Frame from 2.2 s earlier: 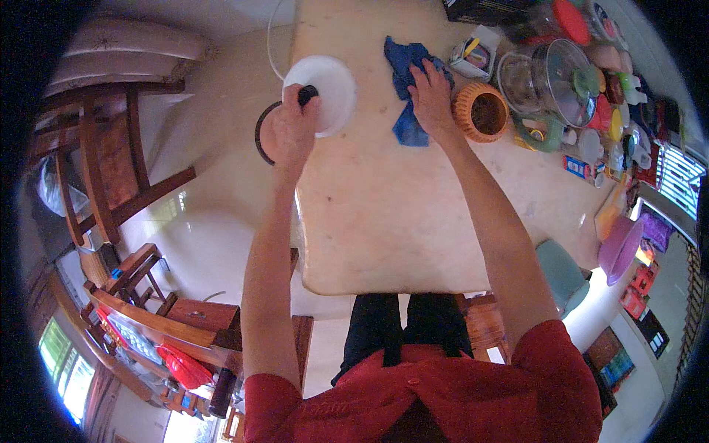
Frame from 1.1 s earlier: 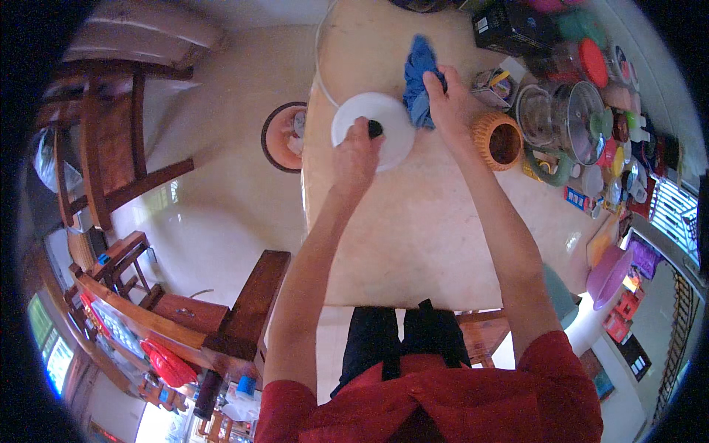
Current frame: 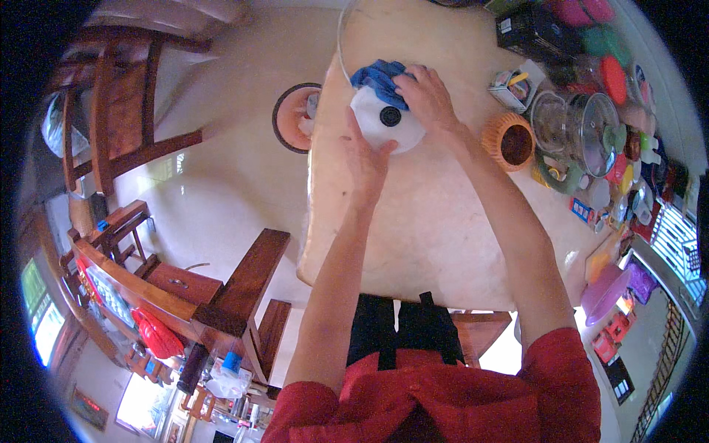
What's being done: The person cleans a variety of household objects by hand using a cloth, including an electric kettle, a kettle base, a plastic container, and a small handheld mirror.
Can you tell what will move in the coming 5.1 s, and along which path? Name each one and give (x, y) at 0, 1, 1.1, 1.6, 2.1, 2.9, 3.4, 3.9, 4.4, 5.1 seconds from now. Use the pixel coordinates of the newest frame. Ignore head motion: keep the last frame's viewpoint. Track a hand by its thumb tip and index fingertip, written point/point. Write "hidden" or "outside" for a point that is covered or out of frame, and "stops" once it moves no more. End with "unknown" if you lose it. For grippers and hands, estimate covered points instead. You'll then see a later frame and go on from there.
blue cleaning cloth: (383, 81) (396, 144) (411, 145) (416, 148) (408, 144) (406, 141) (423, 81) (407, 75) (403, 78) (421, 82)
left hand: (391, 145)/(347, 114) (352, 117)/(344, 117) (372, 116)/(360, 113) (425, 45)/(385, 30) outside (427, 0)/(413, 0) outside outside outside (346, 63)/(340, 61)
right hand: (402, 91)/(398, 81) (355, 151)/(346, 133) (357, 142)/(353, 122) (427, 163)/(434, 146) (420, 157)/(423, 145) (423, 156)/(426, 143) (427, 79)/(449, 46) (411, 61)/(424, 31) (416, 54)/(426, 34) (412, 25)/(406, 12)

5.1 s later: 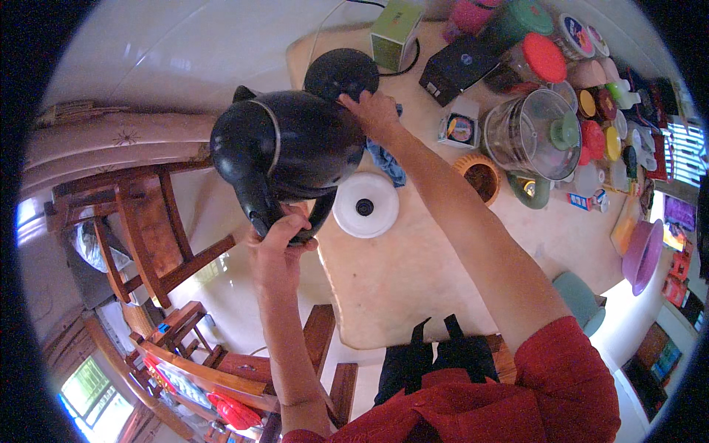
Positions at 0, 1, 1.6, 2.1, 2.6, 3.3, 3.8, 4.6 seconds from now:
blue cleaning cloth: (384, 157) (387, 284) (444, 333) (452, 327) (452, 319) (445, 316) (464, 317) (473, 284)
black electric kettle: (288, 150) (382, 217) (445, 300) (441, 301) (446, 305) (446, 300) (444, 305) (437, 291)
left hand: (294, 217)/(291, 214) (393, 304)/(386, 294) (456, 342)/(448, 338) (455, 340)/(440, 328) (455, 331)/(439, 326) (453, 324)/(437, 320) (456, 329)/(438, 324) (439, 333)/(426, 327)
right hand: (355, 111)/(346, 99) (409, 332)/(411, 305) (455, 320)/(460, 315) (451, 348)/(444, 341) (418, 311)/(418, 305) (416, 305)/(422, 290) (467, 329)/(474, 316) (474, 296)/(470, 269)

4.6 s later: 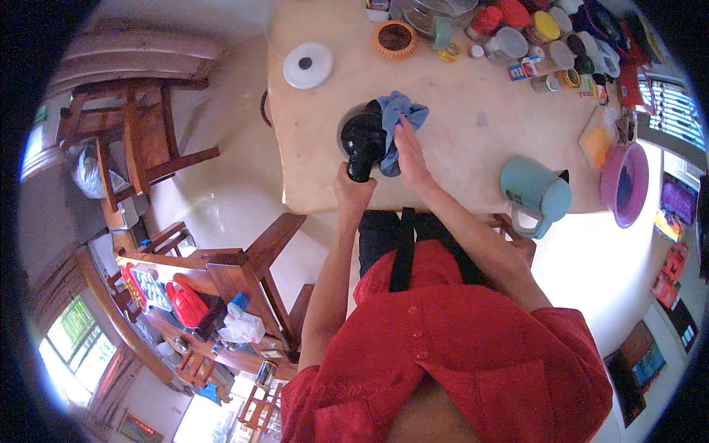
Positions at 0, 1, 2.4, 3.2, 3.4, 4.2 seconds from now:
blue cleaning cloth: (397, 122) (363, 122) (416, 130) (384, 99) (374, 102) (363, 91)
black electric kettle: (366, 135) (381, 150) (380, 148) (368, 140) (353, 136) (342, 129)
left hand: (368, 179)/(354, 171) (359, 184)/(356, 171) (360, 185)/(355, 174) (366, 178)/(360, 171) (352, 170)/(349, 165) (316, 131)/(322, 142)
right hand: (394, 126)/(397, 113) (360, 122)/(354, 123) (422, 131)/(404, 130) (373, 124)/(377, 111) (378, 106)/(383, 102) (365, 109)/(363, 97)

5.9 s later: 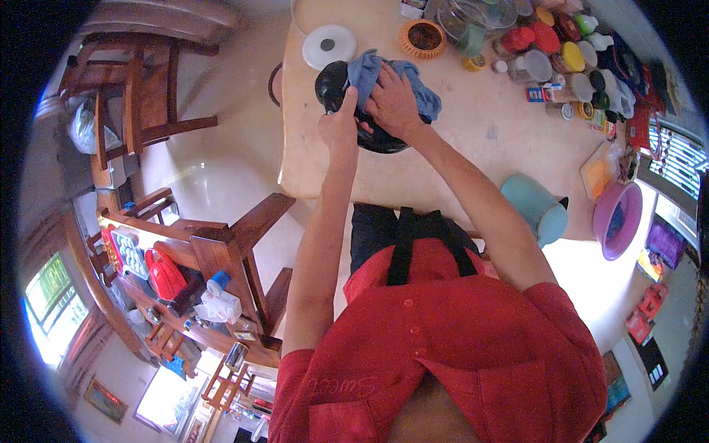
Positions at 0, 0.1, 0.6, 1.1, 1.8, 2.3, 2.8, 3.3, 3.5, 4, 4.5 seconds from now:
blue cleaning cloth: (382, 78) (381, 83) (429, 100) (420, 113) (415, 110) (400, 125) (415, 110) (395, 117) (405, 99) (431, 135) (441, 110)
black electric kettle: (368, 107) (361, 110) (387, 115) (404, 145) (430, 171) (432, 169) (419, 164) (417, 162) (418, 153) (394, 135) (405, 124)
left hand: (351, 87)/(355, 115) (350, 87)/(353, 115) (392, 125)/(379, 131) (395, 176)/(392, 169) (434, 205)/(430, 202) (434, 203)/(430, 201) (416, 195)/(414, 193) (413, 200)/(409, 196) (400, 189)/(401, 180) (365, 161)/(363, 150) (394, 162)/(384, 153)
right hand: (368, 103)/(373, 88) (389, 106)/(388, 91) (429, 99)/(425, 91) (426, 122)/(413, 114) (420, 140)/(414, 130) (394, 133)/(394, 129) (427, 134)/(417, 123) (402, 123)/(399, 114) (409, 100)/(407, 95) (438, 126)/(422, 120) (436, 117)/(436, 106)

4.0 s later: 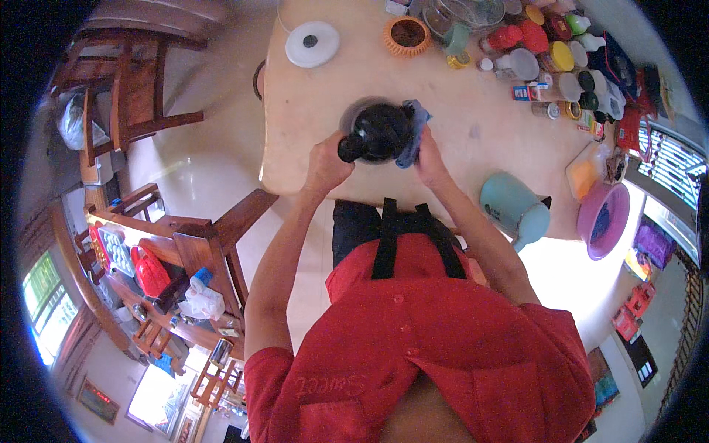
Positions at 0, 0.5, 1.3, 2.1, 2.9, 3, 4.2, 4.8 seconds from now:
blue cleaning cloth: (414, 131) (426, 106) (407, 96) (394, 114) (358, 119) (354, 117) (396, 109) (349, 105)
black electric kettle: (377, 131) (388, 119) (366, 112) (338, 107) (365, 87) (367, 85) (365, 97) (360, 115)
left hand: (346, 156)/(345, 145) (376, 158)/(366, 148) (344, 139)/(338, 130) (312, 138)/(311, 142) (345, 104)/(358, 92) (349, 102)/(359, 89) (348, 107)/(357, 105) (373, 138)/(353, 123)
right hand: (422, 123)/(407, 116) (421, 113)/(422, 102) (412, 100)/(410, 92) (400, 114)/(386, 115) (362, 123)/(366, 116) (357, 122)/(363, 111) (406, 108)/(404, 99) (330, 107)/(335, 99)

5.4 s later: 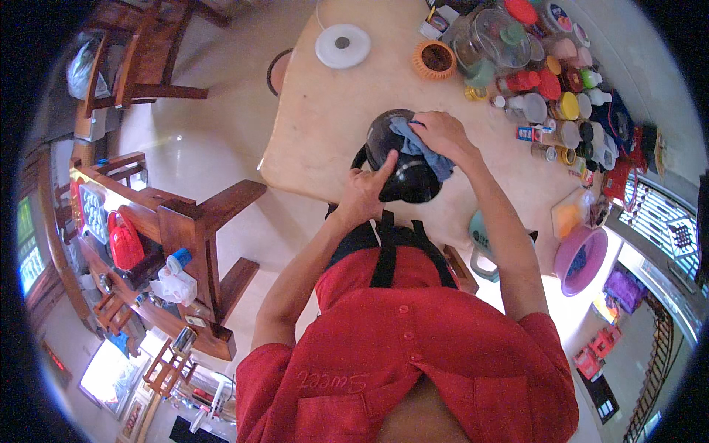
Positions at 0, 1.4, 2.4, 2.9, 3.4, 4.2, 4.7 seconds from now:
blue cleaning cloth: (421, 146) (440, 156) (431, 153) (421, 117) (414, 143) (417, 130) (423, 126)
black electric kettle: (402, 158) (429, 191) (415, 189) (417, 169) (408, 166) (387, 121) (398, 116)
left hand: (383, 198)/(387, 148) (418, 224)/(443, 229) (399, 221)/(424, 224) (384, 191)/(420, 183) (368, 194)/(400, 164) (378, 162)/(357, 115) (399, 151)/(368, 112)
right hand: (411, 126)/(417, 126) (409, 167)/(406, 161) (417, 167)/(423, 157) (422, 114)/(424, 111) (420, 148)/(422, 141) (410, 135)/(427, 126) (409, 137)/(424, 123)

